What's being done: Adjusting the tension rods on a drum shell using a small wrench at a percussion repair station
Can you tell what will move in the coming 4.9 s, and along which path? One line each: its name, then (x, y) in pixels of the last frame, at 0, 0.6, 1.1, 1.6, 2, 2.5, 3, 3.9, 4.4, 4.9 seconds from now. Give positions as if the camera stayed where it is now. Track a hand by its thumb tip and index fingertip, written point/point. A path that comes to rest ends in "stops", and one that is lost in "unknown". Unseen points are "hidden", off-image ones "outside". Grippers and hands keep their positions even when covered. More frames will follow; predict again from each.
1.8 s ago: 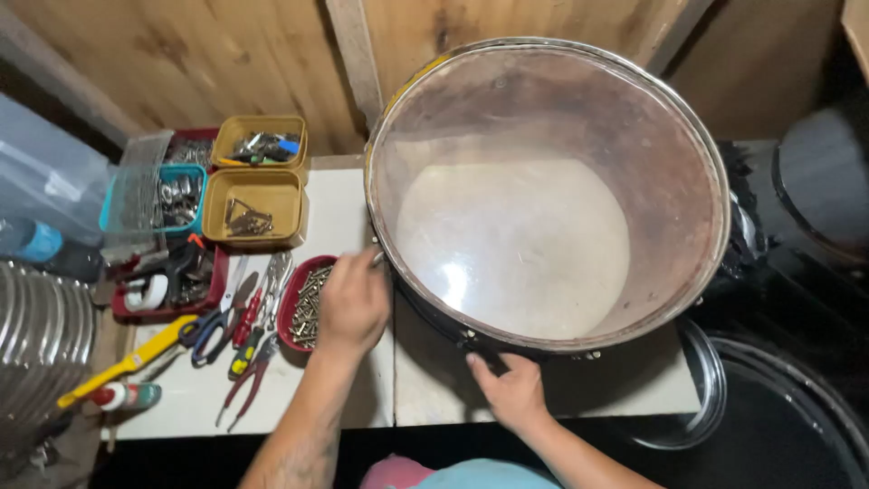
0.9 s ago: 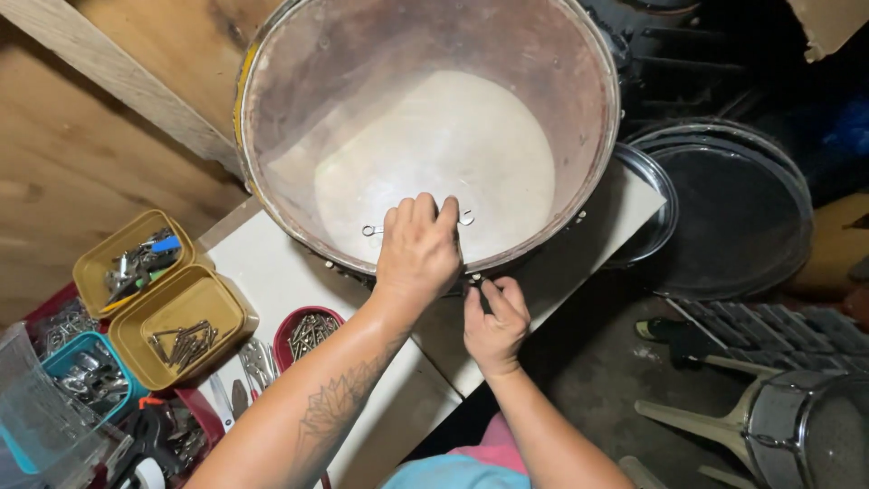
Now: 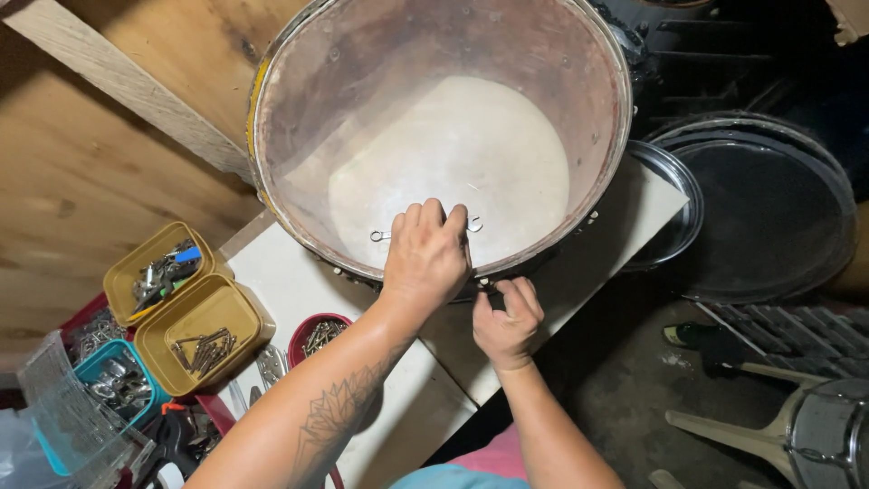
small silver wrench: (425, 231) (425, 234) (427, 234) (425, 232) (425, 232) (425, 232) (427, 231) (460, 318) (539, 319) (507, 337)
left hand: (454, 232)/(459, 212) (453, 238)/(457, 227) (454, 235)/(459, 222) (450, 236)/(457, 221) (452, 235)/(459, 220) (454, 234)/(454, 228) (457, 235)/(457, 227) (480, 316)/(484, 305) (511, 292)/(508, 292) (502, 299)/(500, 299)
right hand: (488, 288)/(492, 289) (487, 294)/(488, 298) (488, 289)/(490, 295) (485, 291)/(487, 295) (488, 292)/(490, 291) (485, 292)/(490, 291) (488, 287)/(488, 286) (521, 231)/(495, 283) (509, 252)/(505, 281) (511, 253)/(509, 282)

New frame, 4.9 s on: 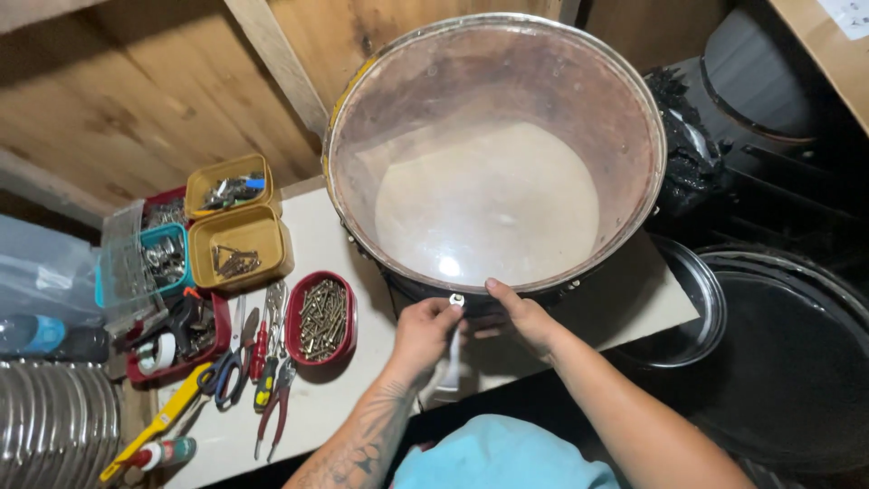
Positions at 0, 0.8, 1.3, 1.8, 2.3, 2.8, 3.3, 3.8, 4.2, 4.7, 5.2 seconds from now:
small silver wrench: (454, 344) (471, 339) (410, 313) (467, 339) (422, 322) (470, 341) (481, 337) (490, 334) (501, 322) (414, 314) (460, 337)
left hand: (463, 311)/(463, 311) (466, 302)/(465, 306) (439, 299)/(438, 297) (460, 299)/(461, 304) (451, 300)/(453, 304) (469, 305)/(468, 307) (460, 301)/(465, 304) (462, 300)/(468, 301) (465, 297)/(475, 299) (446, 296)/(448, 298) (461, 313)/(455, 305)
right hand: (477, 272)/(477, 302) (486, 274)/(471, 303) (483, 268)/(464, 294) (485, 269)/(468, 298) (482, 264)/(463, 295) (488, 271)/(473, 301) (492, 275)/(471, 303) (490, 279)/(477, 305) (497, 283)/(487, 309) (484, 274)/(465, 296) (483, 272)/(462, 295)

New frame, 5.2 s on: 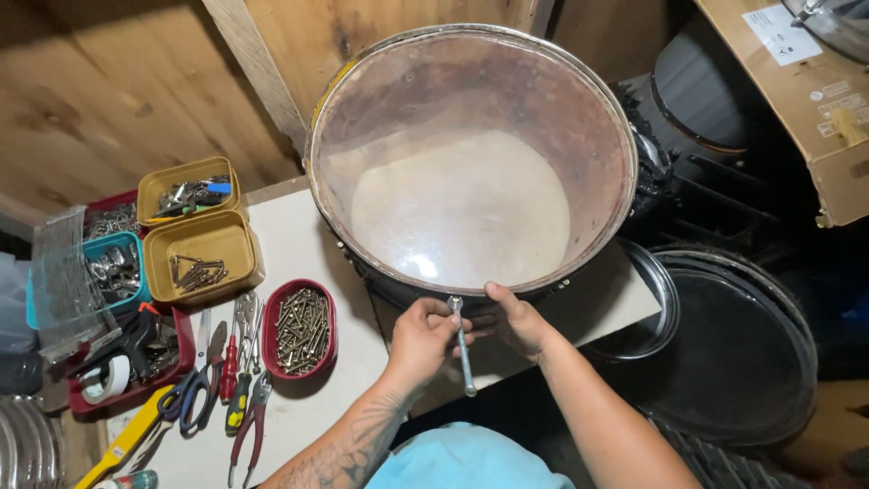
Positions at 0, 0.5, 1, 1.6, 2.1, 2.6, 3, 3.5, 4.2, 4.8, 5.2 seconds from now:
small silver wrench: (463, 346) (436, 347) (455, 351) (468, 347) (445, 346) (450, 351) (466, 350) (413, 325) (479, 343) (417, 326) (485, 344)
left hand: (464, 322)/(455, 315) (452, 317)/(456, 324) (459, 325)/(453, 322) (464, 312)/(462, 318) (459, 313)/(457, 318) (463, 329)/(459, 328) (462, 315)/(461, 319) (445, 307)/(442, 310) (464, 309)/(461, 311) (443, 316)/(440, 313) (465, 312)/(465, 314)

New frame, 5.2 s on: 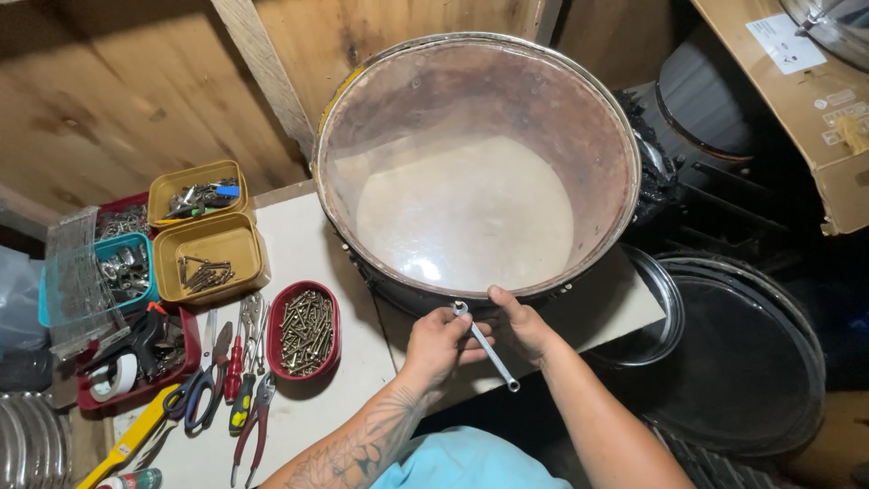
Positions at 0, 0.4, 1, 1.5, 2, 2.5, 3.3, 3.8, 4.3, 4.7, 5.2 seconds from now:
small silver wrench: (487, 348) (482, 346) (497, 331) (438, 345) (424, 333) (467, 351) (440, 347) (473, 350) (394, 312) (398, 336) (468, 351)
left hand: (468, 315)/(469, 317) (467, 311)/(466, 314) (468, 305)/(470, 310) (458, 313)/(457, 314) (447, 320)/(446, 316) (462, 317)/(460, 318) (447, 322)/(447, 319) (465, 315)/(462, 317) (429, 306)/(419, 311) (417, 339)/(420, 330) (465, 320)/(462, 318)
right hand: (490, 286)/(468, 311) (490, 287)/(469, 310) (497, 292)/(482, 317) (488, 284)/(462, 309) (489, 283)/(460, 311) (491, 284)/(465, 308) (489, 283)/(465, 306) (490, 284)/(465, 304) (489, 283)/(463, 307) (485, 303)/(475, 327) (562, 241)/(577, 232)

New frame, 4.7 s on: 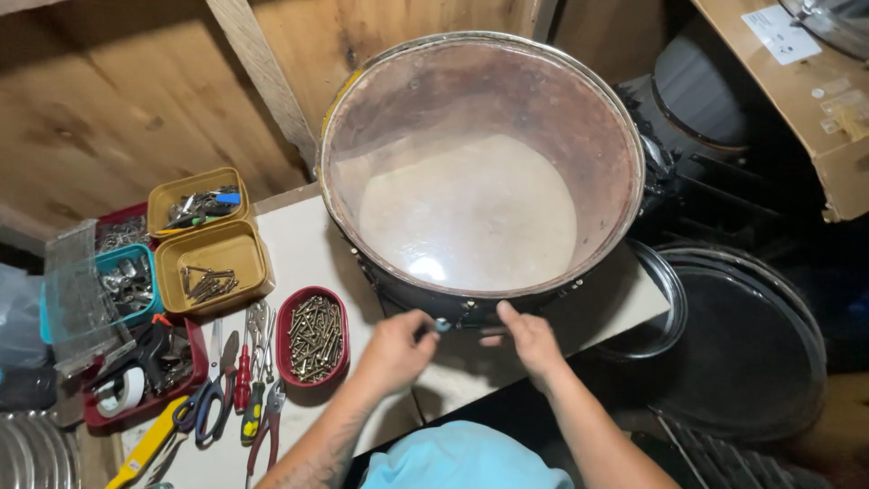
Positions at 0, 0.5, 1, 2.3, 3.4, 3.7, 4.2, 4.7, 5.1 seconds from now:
small silver wrench: (415, 340) (486, 351) (509, 332) (478, 352) (453, 343) (428, 325) (490, 349) (446, 335) (474, 354)
left hand: (435, 342)/(437, 333) (482, 320)/(478, 319) (485, 307)/(483, 310) (491, 324)/(478, 320) (472, 315)/(468, 315) (451, 312)/(445, 307) (486, 315)/(480, 316) (468, 309)/(466, 309) (476, 321)/(469, 319)
right hand: (500, 303)/(490, 328) (575, 238)/(590, 229) (555, 215)/(571, 202) (551, 228)/(564, 213) stops

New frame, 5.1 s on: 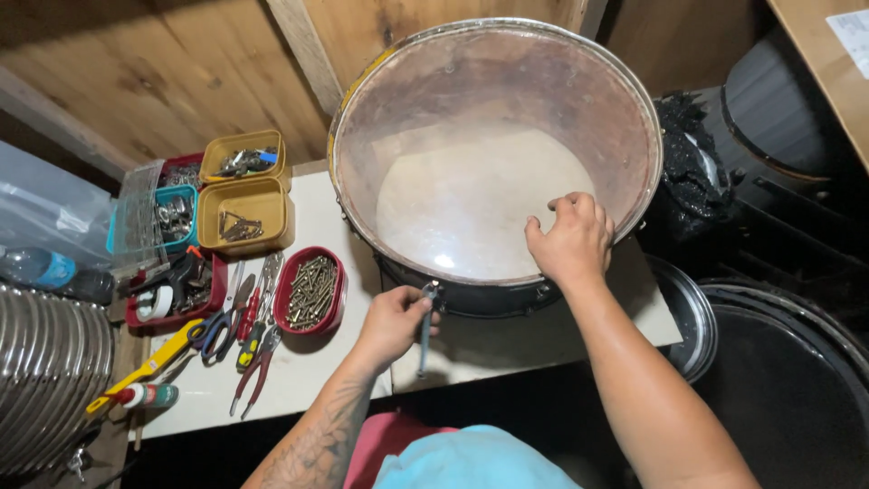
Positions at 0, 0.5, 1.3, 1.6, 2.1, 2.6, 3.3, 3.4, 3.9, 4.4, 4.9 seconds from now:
small silver wrench: (425, 333) (403, 312) (435, 330) (394, 302) (441, 331) (393, 302) (427, 329) (405, 315) (431, 332) (384, 295) (443, 331)
left hand: (432, 301)/(431, 299) (432, 293)/(432, 292) (438, 295)/(436, 296) (424, 286)/(424, 286) (442, 295)/(438, 295) (424, 287)/(423, 286) (436, 293)/(434, 294) (429, 291)/(430, 287) (437, 299)/(435, 299) (412, 283)/(408, 283) (439, 295)/(440, 298)

